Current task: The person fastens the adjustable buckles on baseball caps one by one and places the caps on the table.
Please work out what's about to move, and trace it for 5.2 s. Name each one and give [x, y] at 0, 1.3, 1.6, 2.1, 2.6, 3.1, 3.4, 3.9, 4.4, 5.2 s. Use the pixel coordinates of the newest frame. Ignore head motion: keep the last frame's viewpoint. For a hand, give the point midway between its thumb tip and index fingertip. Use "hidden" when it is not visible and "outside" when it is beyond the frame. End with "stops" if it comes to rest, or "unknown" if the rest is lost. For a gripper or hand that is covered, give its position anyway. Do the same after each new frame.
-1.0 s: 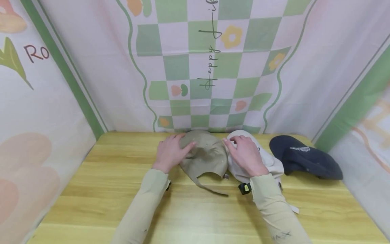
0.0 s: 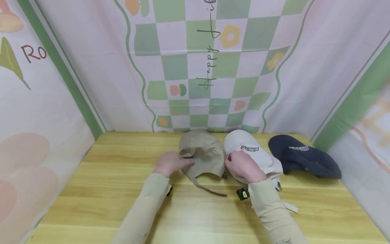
khaki baseball cap: [202, 154] [203, 150] [205, 148] [207, 141] [209, 139] [208, 133] [209, 131] [211, 128] [212, 126] [216, 129]
left hand: [196, 166] [193, 159] [197, 161] [196, 154] [198, 153] [197, 147] [200, 147] [202, 145] [203, 142] [207, 137]
right hand: [238, 163] [227, 169] [229, 167] [229, 161] [231, 157] [230, 153] [229, 149] [230, 144] [231, 143] [224, 152]

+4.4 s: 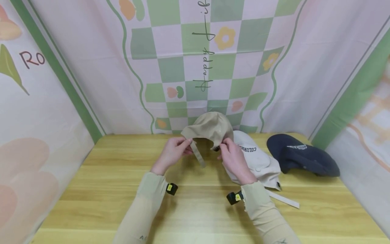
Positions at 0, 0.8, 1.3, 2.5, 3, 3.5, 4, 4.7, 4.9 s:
khaki baseball cap: [210, 127] [213, 130] [212, 129] [210, 127] [209, 126] [209, 127] [207, 126] [202, 123] [196, 123]
left hand: [201, 143] [205, 138] [206, 135] [206, 135] [205, 135] [206, 135] [203, 139] stops
right hand: [228, 144] [222, 153] [221, 155] [218, 150] [217, 148] [214, 149] [216, 146] [219, 144] [221, 143]

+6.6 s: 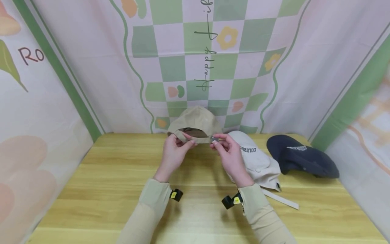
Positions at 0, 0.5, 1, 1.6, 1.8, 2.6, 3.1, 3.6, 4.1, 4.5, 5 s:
khaki baseball cap: [196, 122] [195, 122] [192, 124] [190, 125] stops
left hand: [201, 140] [202, 140] [206, 140] [209, 143] stops
right hand: [222, 139] [220, 139] [218, 140] [216, 141] stops

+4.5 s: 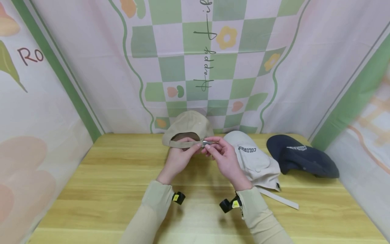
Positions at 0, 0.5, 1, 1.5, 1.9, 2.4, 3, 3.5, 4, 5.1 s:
left hand: [209, 146] [208, 145] [210, 146] [208, 145] [209, 145] [209, 145] [210, 145] [207, 142] [198, 135] [190, 136]
right hand: [214, 143] [215, 142] [214, 143] [215, 143] [213, 144] [218, 143] [217, 144] [218, 143] [221, 142] [227, 143]

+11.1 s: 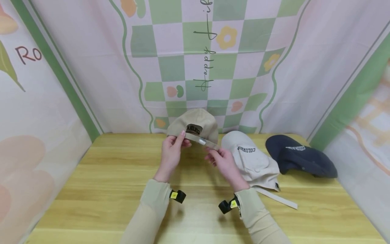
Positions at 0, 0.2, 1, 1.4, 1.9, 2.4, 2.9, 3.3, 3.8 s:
left hand: [194, 135] [195, 135] [197, 138] [198, 139] [197, 138] [196, 138] [196, 138] [193, 136] [186, 130]
right hand: [215, 150] [212, 151] [215, 141] [216, 140] [217, 141] [217, 140] [217, 141] [216, 141] [215, 144]

